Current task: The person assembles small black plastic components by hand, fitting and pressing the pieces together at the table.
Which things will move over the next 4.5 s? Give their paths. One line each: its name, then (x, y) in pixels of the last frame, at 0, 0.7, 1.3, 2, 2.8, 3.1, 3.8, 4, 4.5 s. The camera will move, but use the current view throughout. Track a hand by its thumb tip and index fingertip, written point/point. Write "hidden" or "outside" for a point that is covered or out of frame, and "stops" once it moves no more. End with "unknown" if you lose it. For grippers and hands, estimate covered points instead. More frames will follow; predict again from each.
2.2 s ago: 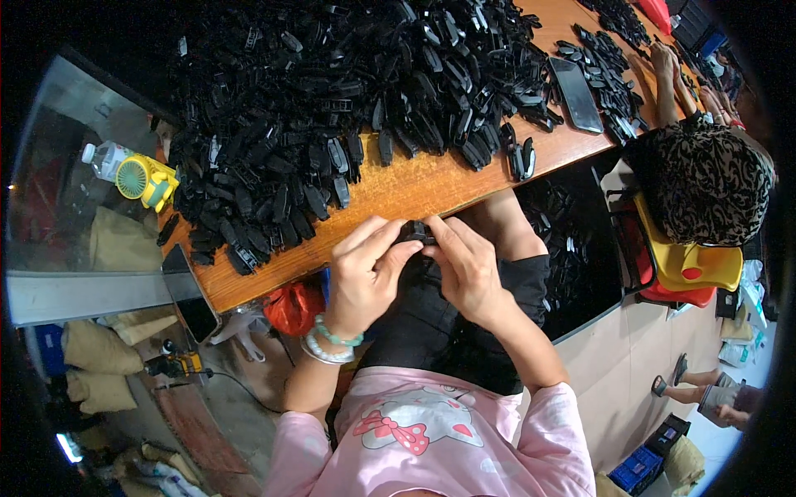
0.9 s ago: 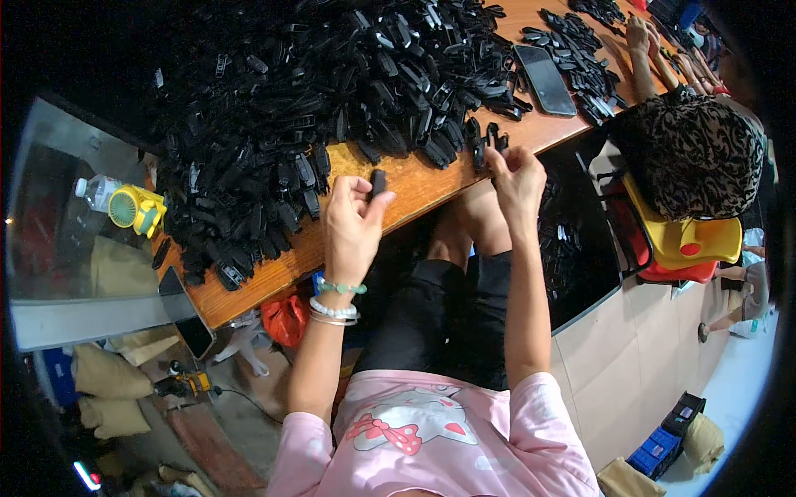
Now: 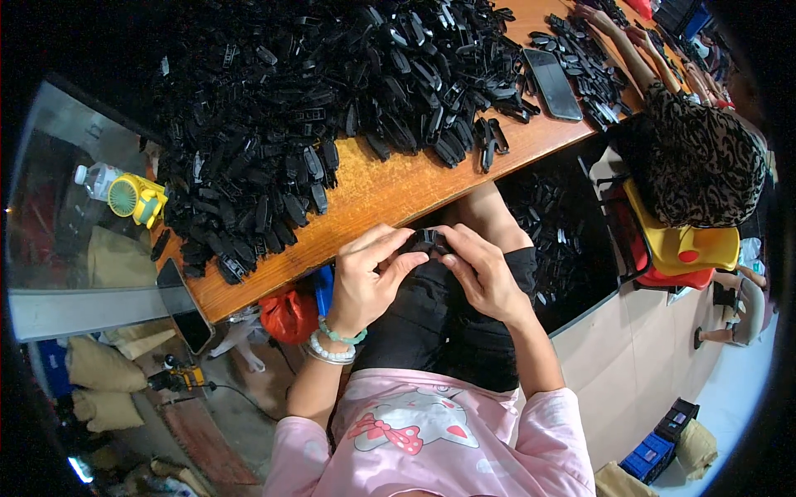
black plastic clip base: (439, 242) (422, 248) hidden hidden hidden hidden hidden hidden hidden
black plastic clip cover: (378, 147) (378, 147) (373, 142) (425, 240) (424, 246) hidden hidden hidden hidden
black plastic clip base: (488, 155) (488, 155) (490, 151) (455, 237) (433, 254) hidden hidden hidden hidden
black plastic clip base: (499, 137) (499, 137) (499, 137) (499, 137) (499, 137) (499, 137) (455, 178) (474, 174) (472, 181)
left hand: (418, 254)/(407, 233) (406, 244)/(411, 223) (381, 149)/(369, 162) (421, 254)/(415, 235) (417, 252)/(423, 231) (395, 155)/(398, 153) (362, 110)/(348, 110) (385, 124)/(376, 122) (428, 175)/(428, 155)
right hand: (442, 258)/(435, 229) (418, 259)/(424, 230) (506, 143)/(506, 140) (449, 249)/(441, 216) (433, 254)/(434, 237) (424, 235)/(425, 220) (462, 185)/(468, 187) (463, 185)/(475, 170) (463, 204)/(461, 173)

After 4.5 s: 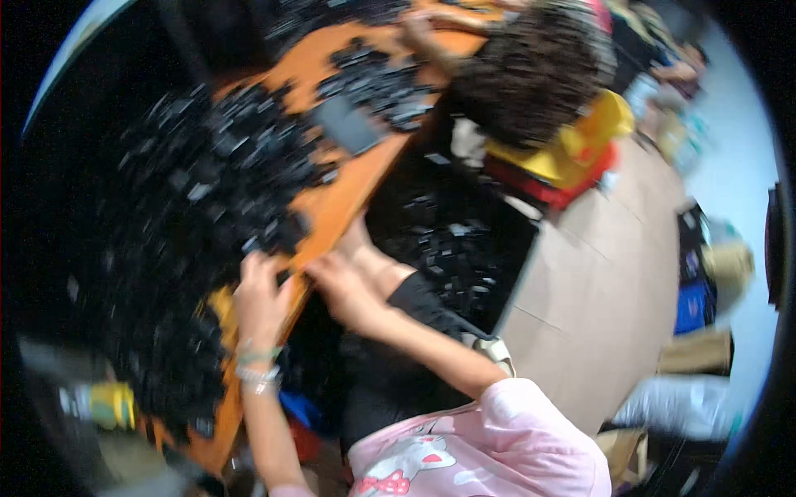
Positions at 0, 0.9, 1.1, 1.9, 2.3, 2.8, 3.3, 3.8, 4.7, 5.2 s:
black plastic clip base: (299, 278) (304, 291) (292, 319) (304, 353) (299, 363) (275, 377) hidden hidden hidden hidden
black plastic clip cover: (281, 276) (250, 321) (269, 335) (304, 346) (303, 354) (285, 361) hidden hidden hidden hidden
black plastic clip cover: hidden hidden hidden hidden hidden hidden hidden (224, 317) (276, 345) (284, 347)
black plastic clip base: hidden hidden hidden hidden hidden hidden hidden (270, 312) (290, 330) (296, 341)
left hand: (282, 283)/(270, 269) (256, 326)/(248, 315) (274, 339)/(272, 328) (310, 356)/(295, 341) (309, 359)/(294, 348) (284, 370)/(283, 350) (216, 309)/(205, 317) (227, 316)/(216, 323) (281, 354)/(269, 336) (286, 357)/(274, 343)
right hand: (323, 285)/(301, 265) (293, 292)/(287, 270) (285, 321)/(272, 298) (330, 348)/(307, 325) (332, 351)/(304, 335) (297, 357)/(290, 349) (242, 281)/(235, 263) (259, 287)/(257, 267) (293, 338)/(276, 318) (307, 354)/(277, 326)

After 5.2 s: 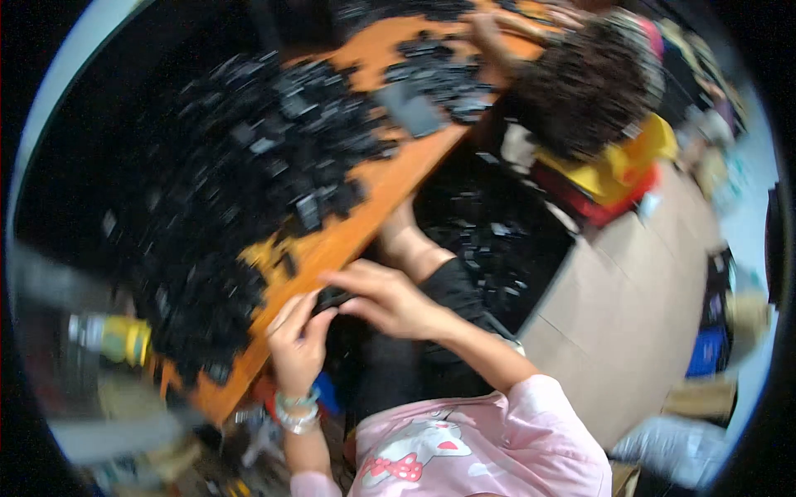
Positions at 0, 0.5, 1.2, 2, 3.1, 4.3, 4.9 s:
black plastic clip cover: (325, 301) (315, 310) (376, 335) (405, 356) (352, 331) hidden hidden
black plastic clip base: (340, 294) (324, 313) hidden hidden (362, 331) hidden hidden
left hand: (325, 310)/(316, 296) (318, 294)/(303, 282) (379, 338)/(373, 325) (403, 357)/(402, 345) (353, 332)/(347, 325) (356, 367)/(348, 355) (361, 365)/(357, 358)
right hand: (346, 310)/(324, 277) (335, 320)/(327, 299) (341, 354)/(336, 351) (358, 357)/(346, 344) (374, 342)/(361, 316) (346, 344)/(353, 336) (341, 340)/(346, 332)

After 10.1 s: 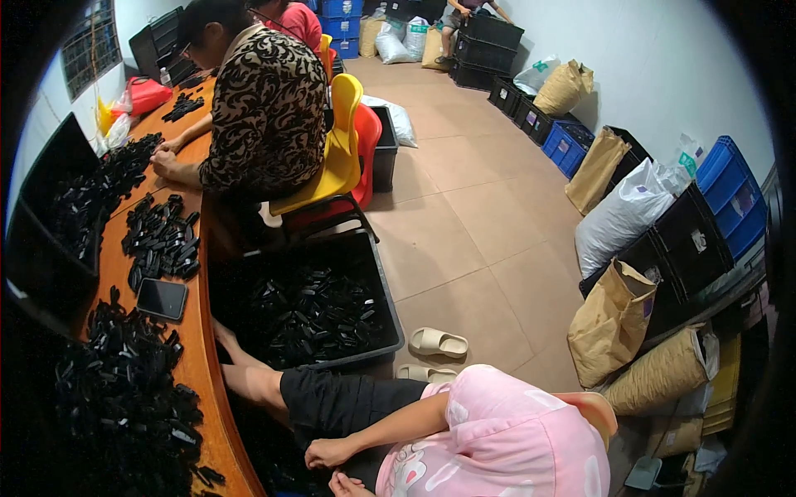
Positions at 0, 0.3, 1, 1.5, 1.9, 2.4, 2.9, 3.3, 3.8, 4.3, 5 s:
black plastic clip cover: (213, 475) (213, 475) (213, 475) (213, 475) (213, 475) (213, 475) (213, 475) (213, 475) (235, 492) outside outside
black plastic clip base: (203, 478) (203, 478) (203, 478) (203, 478) (203, 478) (203, 478) (203, 478) (203, 478) (206, 469) (222, 492) outside
left hand: (339, 472)/(338, 469) (340, 473)/(338, 470) (341, 474)/(340, 470) (340, 472)/(339, 466) (336, 473)/(335, 468) (341, 473)/(340, 468) (352, 478)/(344, 477) (226, 488)/(216, 485) (240, 492)/(238, 493) outside outside
right hand: (309, 464)/(309, 468) (309, 464)/(307, 467) (310, 465)/(309, 467) (301, 323)/(294, 327) (393, 158)/(405, 134) (384, 217)/(379, 214) (253, 451)/(238, 451) (224, 454)/(205, 459) (213, 462)/(210, 461) (233, 475)/(217, 474) (290, 487)/(266, 492)

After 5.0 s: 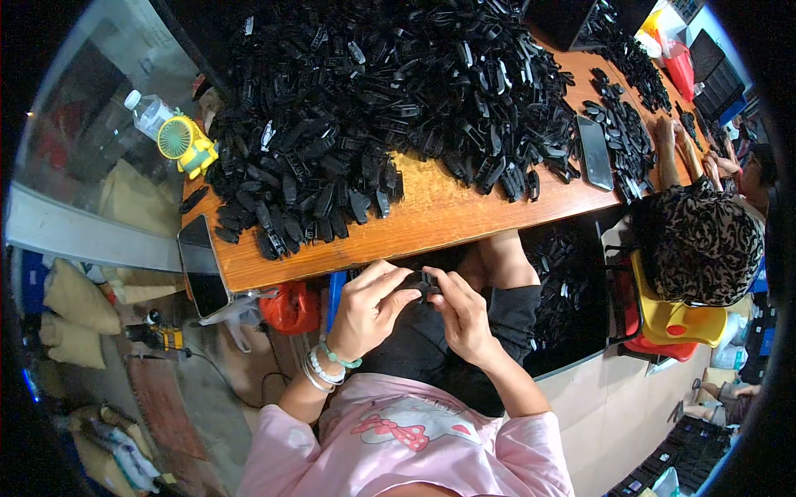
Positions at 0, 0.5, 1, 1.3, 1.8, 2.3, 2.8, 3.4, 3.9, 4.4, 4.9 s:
left hand: (414, 293)/(408, 272) (411, 291)/(416, 272) (398, 202)/(393, 178) (403, 215)/(396, 197) (397, 212)/(399, 199) (394, 204)/(390, 188) (400, 198)/(400, 176) (402, 204)/(404, 181) (401, 202)/(404, 179) (395, 239)/(402, 229) (407, 366)/(407, 355)
right hand: (432, 298)/(427, 269) (421, 297)/(426, 268) (425, 195)/(410, 172) (407, 167)/(396, 155) (389, 162)/(393, 157) (384, 128)/(382, 134) (405, 161)/(412, 157) (403, 162)/(408, 159) (408, 161)/(409, 157) (425, 177)/(430, 174) (387, 296)/(387, 296)

